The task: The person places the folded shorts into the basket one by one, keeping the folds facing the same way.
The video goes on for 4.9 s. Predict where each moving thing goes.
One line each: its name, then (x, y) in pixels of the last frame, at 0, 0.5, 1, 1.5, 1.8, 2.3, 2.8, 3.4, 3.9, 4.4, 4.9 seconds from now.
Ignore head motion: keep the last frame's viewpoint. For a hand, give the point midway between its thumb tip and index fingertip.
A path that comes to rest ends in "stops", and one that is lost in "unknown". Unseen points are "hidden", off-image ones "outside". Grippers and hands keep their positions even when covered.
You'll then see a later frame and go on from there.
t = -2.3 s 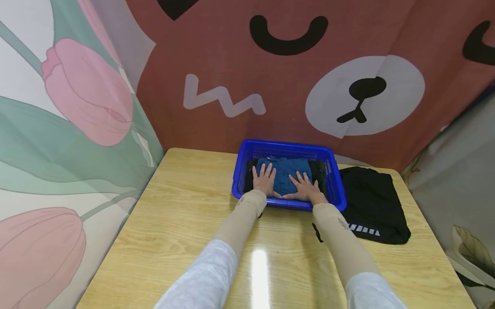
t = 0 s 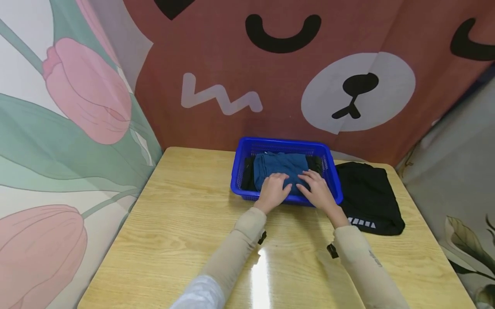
left hand: (293, 182) (293, 188) (296, 192) (298, 198) (298, 200) (302, 205) (303, 213) (302, 216) (302, 220) stops
right hand: (300, 182) (303, 188) (311, 192) (318, 193) (320, 194) (328, 194) (335, 201) (340, 209) (345, 218) (356, 222) (363, 222)

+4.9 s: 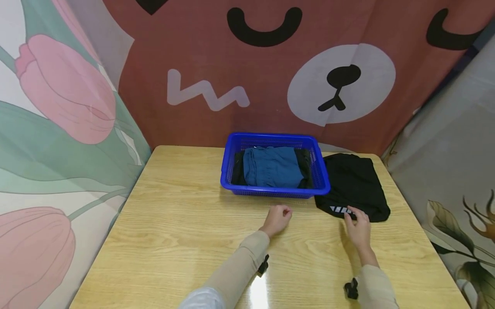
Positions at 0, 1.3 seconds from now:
left hand: (294, 212) (304, 215)
right hand: (350, 211) (387, 201)

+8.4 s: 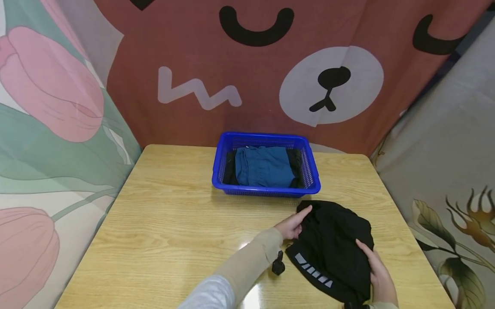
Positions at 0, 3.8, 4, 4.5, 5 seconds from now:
black folded shorts with white stripe logo: (333, 249) (313, 194) (308, 189) (301, 171) (291, 158)
left hand: (316, 215) (282, 173) (279, 168) (272, 151) (265, 140)
right hand: (359, 238) (347, 179) (343, 172) (334, 153) (325, 138)

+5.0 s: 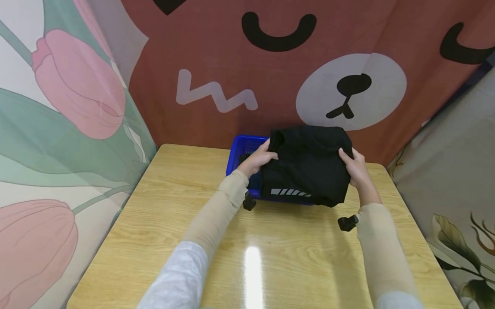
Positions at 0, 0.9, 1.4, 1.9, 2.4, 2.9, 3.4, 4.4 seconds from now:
black folded shorts with white stripe logo: (306, 164) (293, 158) (288, 162) (284, 167) (282, 168) (279, 170) stops
left hand: (280, 145) (267, 139) (264, 149) (259, 154) (263, 152) (275, 164) (271, 170) unknown
right hand: (342, 145) (325, 141) (318, 149) (318, 153) (307, 156) (287, 165) (288, 168) unknown

